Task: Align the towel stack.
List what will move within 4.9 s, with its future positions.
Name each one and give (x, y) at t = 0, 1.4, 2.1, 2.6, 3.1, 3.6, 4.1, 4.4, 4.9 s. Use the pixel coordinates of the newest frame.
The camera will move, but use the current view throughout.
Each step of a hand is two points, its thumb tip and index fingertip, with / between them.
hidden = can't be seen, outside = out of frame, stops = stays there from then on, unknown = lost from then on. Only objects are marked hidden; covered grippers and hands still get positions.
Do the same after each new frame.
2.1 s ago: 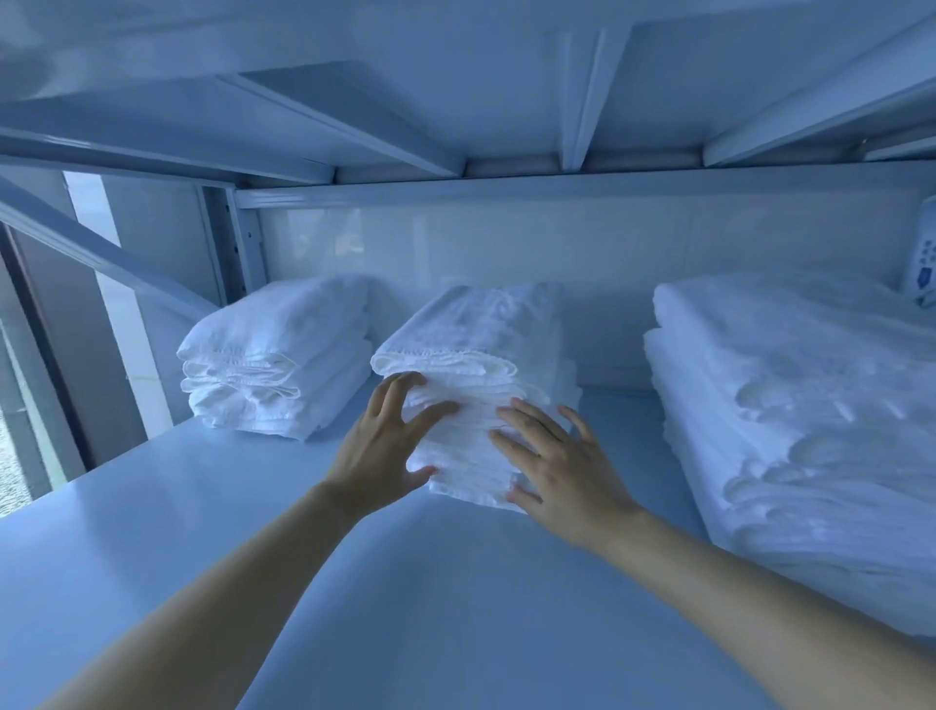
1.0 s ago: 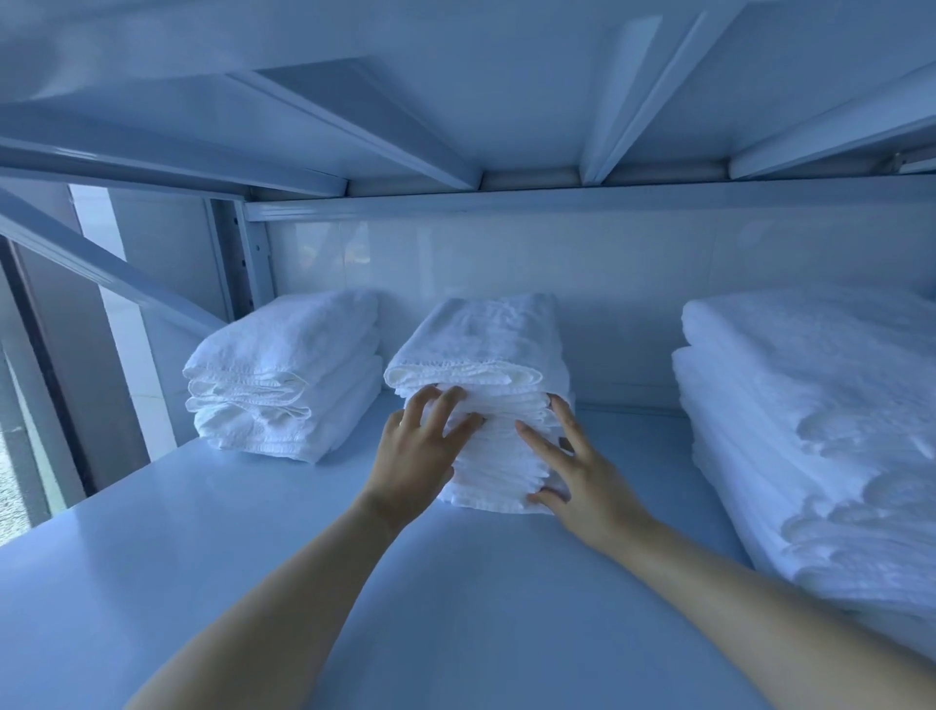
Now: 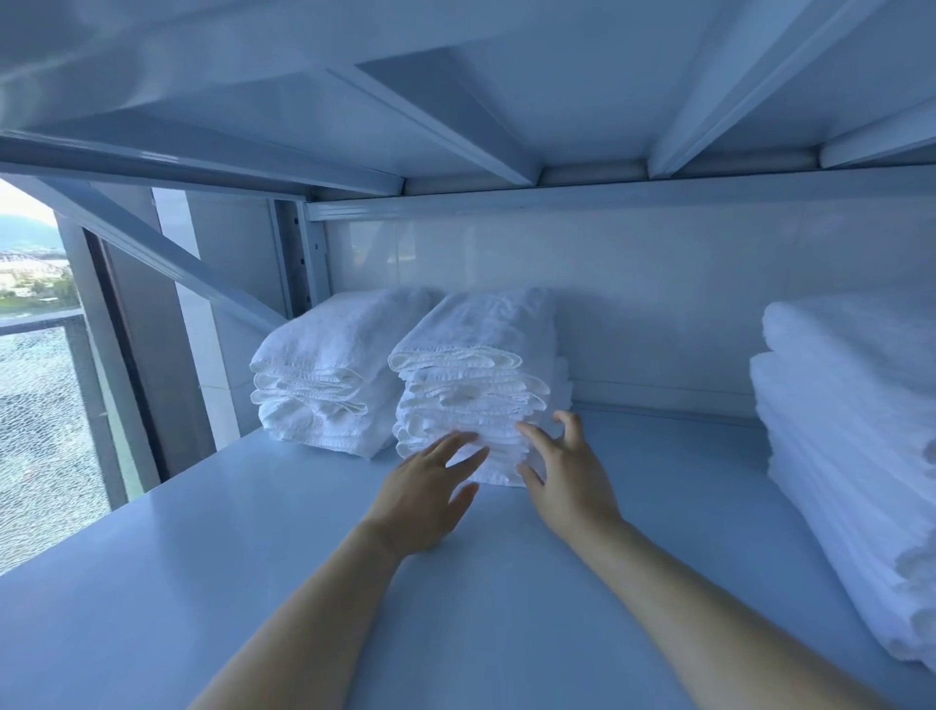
tall stack of white towels: (863, 454) (863, 454) (863, 454) (706, 425) (712, 426) (690, 421) (594, 403) (569, 393) (576, 393)
left hand: (478, 476)/(492, 438) (707, 536)/(708, 499) outside/(922, 526) outside/(908, 532) outside/(926, 515) (843, 600)/(796, 488) (634, 531)/(607, 432) (580, 501)/(549, 412) (572, 488)/(547, 409)
right hand: (523, 461)/(518, 419) (746, 691)/(711, 612) outside outside outside outside (790, 542)/(772, 450) (713, 507)/(693, 427) (698, 500)/(680, 423)

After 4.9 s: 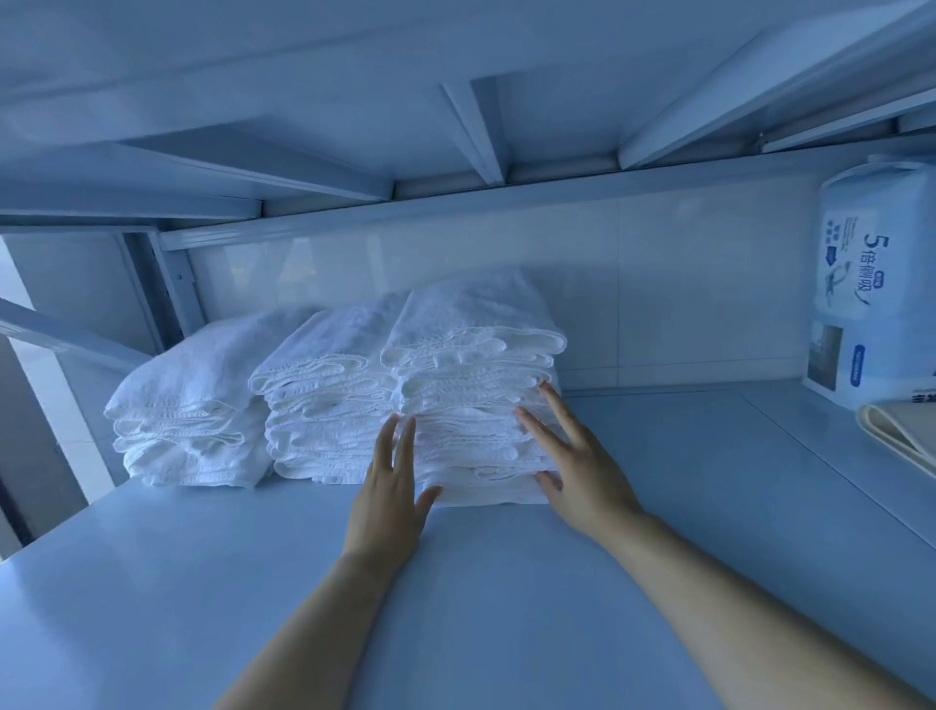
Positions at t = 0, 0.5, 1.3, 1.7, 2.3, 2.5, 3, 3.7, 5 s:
left hand: (438, 479)/(406, 410) (436, 483)/(427, 419) (435, 484)/(445, 442) (438, 478)/(448, 436) (437, 486)/(456, 455) (437, 478)/(458, 448) (453, 474)/(469, 433) (462, 492)/(488, 464) (496, 490)/(488, 428)
right hand: (543, 468)/(518, 405) (548, 470)/(519, 420) (542, 474)/(519, 418) (545, 469)/(517, 422) (559, 493)/(521, 447) (557, 483)/(520, 439) (544, 473)/(523, 423) (547, 489)/(524, 455) (531, 473)/(512, 425)

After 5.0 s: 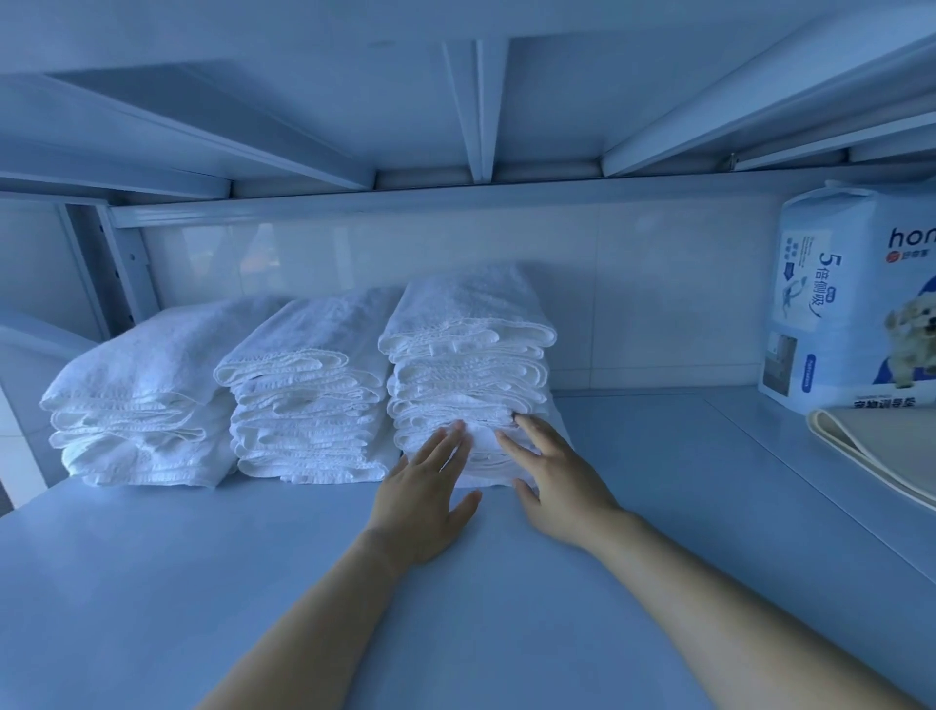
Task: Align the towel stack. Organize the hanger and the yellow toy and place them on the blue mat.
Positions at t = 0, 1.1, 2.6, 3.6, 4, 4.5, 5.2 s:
tall stack of white towels: (469, 375) (780, 452) hidden hidden hidden hidden hidden
left hand: (478, 489)/(471, 426) outside outside unknown
right hand: (513, 472)/(496, 423) outside outside unknown

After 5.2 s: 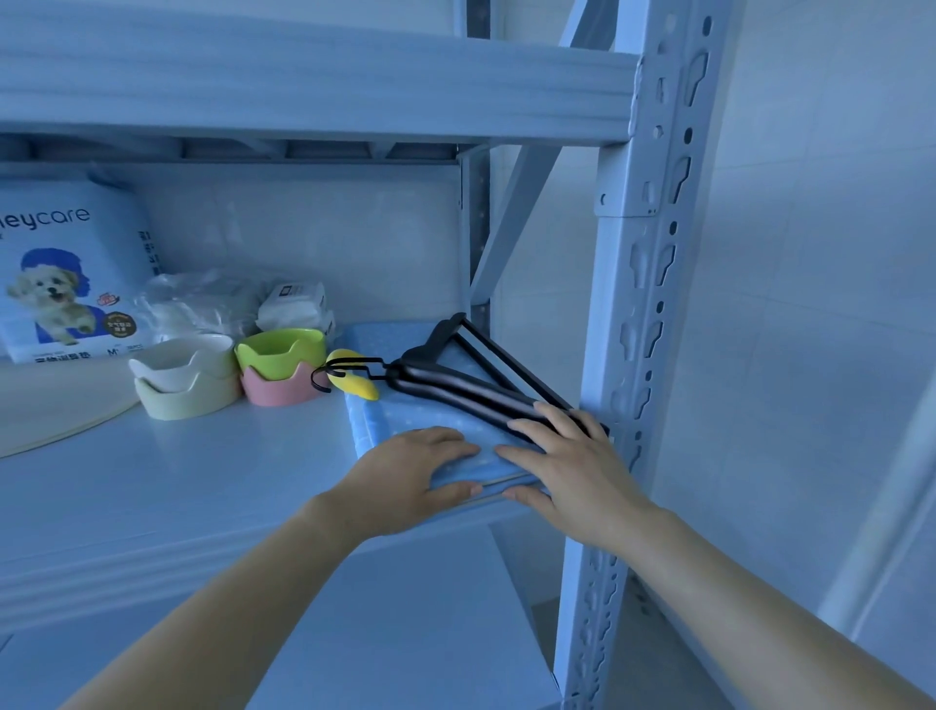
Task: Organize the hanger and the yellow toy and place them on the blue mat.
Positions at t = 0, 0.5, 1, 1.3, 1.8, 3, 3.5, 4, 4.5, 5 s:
bunch of black hangers: (468, 378) (468, 378) (468, 378) (468, 378) (468, 378) (429, 332) (430, 331) (421, 328) (418, 320) (423, 320)
folded blue polka-dot mat: (446, 432) (442, 413) (437, 395) (433, 386) (430, 377) (426, 388) stops
left hand: (480, 483)/(482, 440) (464, 459)/(469, 422) (454, 436)/(458, 405) (446, 425)/(451, 396) (438, 411)/(444, 385) (410, 357)/(419, 338) (432, 359)/(449, 335) (431, 354)/(439, 344) (424, 345)/(431, 336) (423, 345)/(428, 322)
right hand: (500, 486)/(494, 443) (490, 458)/(495, 419) (475, 433)/(480, 401) (467, 423)/(473, 392) (458, 408)/(465, 381) (464, 357)/(456, 353) (446, 357)/(457, 356) (457, 365)/(459, 351) (453, 355)/(452, 337) (457, 357)/(465, 332)

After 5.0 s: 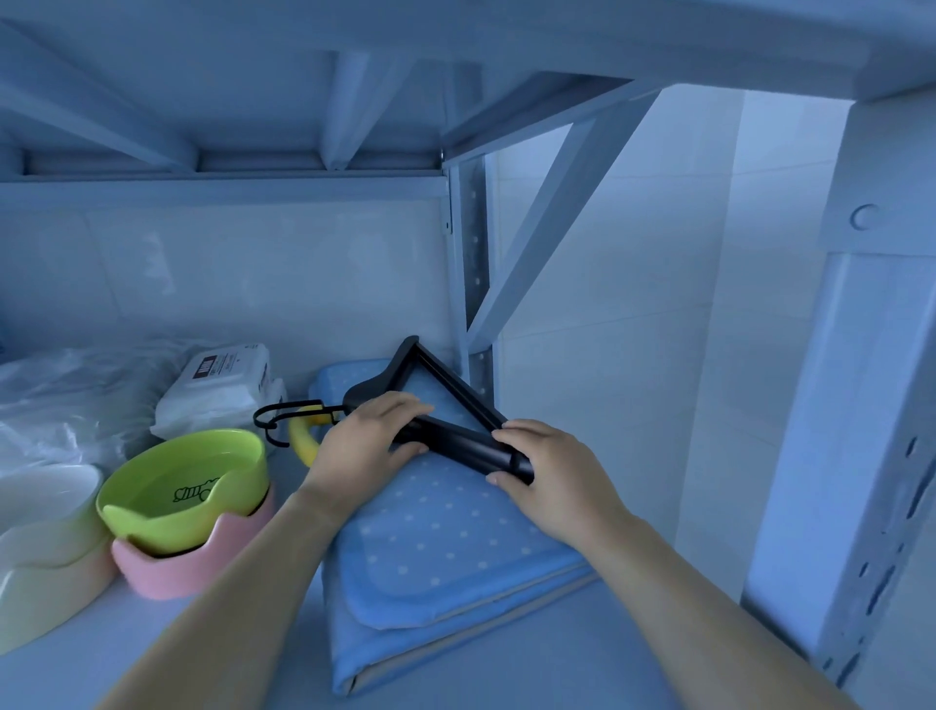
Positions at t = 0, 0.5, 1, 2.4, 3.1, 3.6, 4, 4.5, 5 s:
bunch of black hangers: (424, 410) (434, 412) (440, 413) (442, 414) (449, 407) (458, 410) stops
left hand: (424, 443)/(428, 407) (420, 444)/(424, 423) (415, 441)/(429, 399) (409, 434)/(431, 409) (433, 428)/(440, 404) (421, 427)/(423, 397) (387, 425)/(389, 414) (384, 421)/(380, 413) (392, 461)/(380, 442)
right hand: (486, 468)/(490, 423) (496, 471)/(498, 430) (494, 459)/(495, 433) (494, 473)/(499, 435) (511, 460)/(514, 433) (512, 465)/(515, 429) (509, 465)/(511, 426) (496, 472)/(498, 430) (501, 466)/(509, 424)

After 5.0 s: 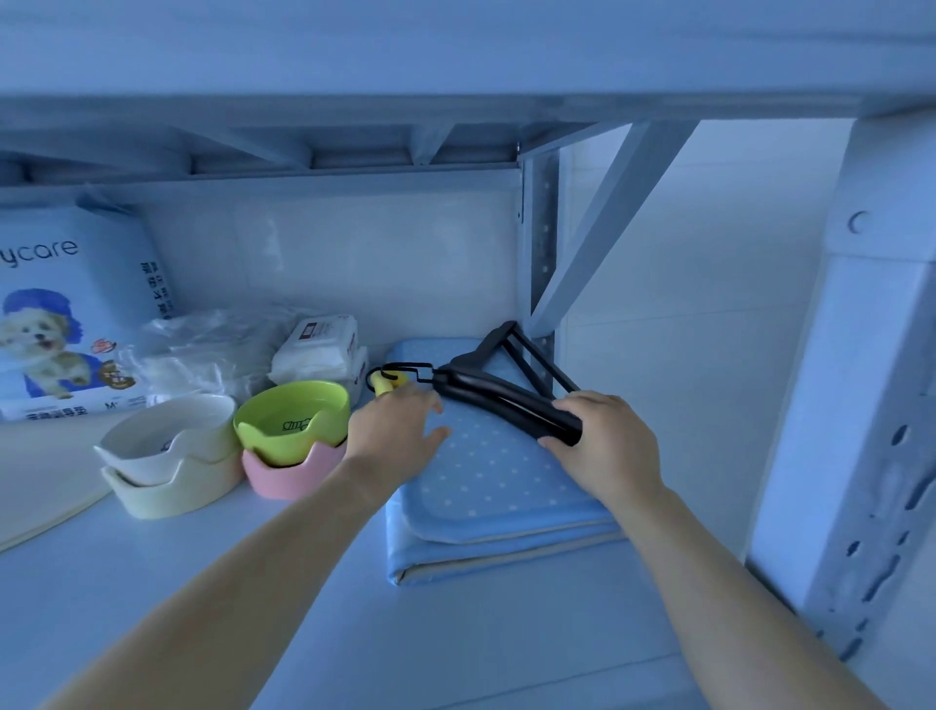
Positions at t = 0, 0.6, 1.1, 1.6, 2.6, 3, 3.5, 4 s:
bunch of black hangers: (505, 384) (504, 383) (497, 381) (493, 377) (503, 381) (488, 380) (469, 376) (475, 376)
left hand: (448, 419)/(440, 403) (432, 442)/(420, 430) (436, 439)/(430, 425) (433, 437)/(428, 429) (433, 437)/(428, 432) (440, 435)/(435, 420) (443, 419)/(439, 405) (447, 414)/(441, 402)
right hand: (541, 434)/(553, 399) (540, 427)/(556, 407) (554, 433)/(536, 413) (540, 432)/(528, 403) (522, 432)/(542, 397) (521, 414)/(525, 412) (506, 411)/(508, 392) (502, 412)/(513, 406)

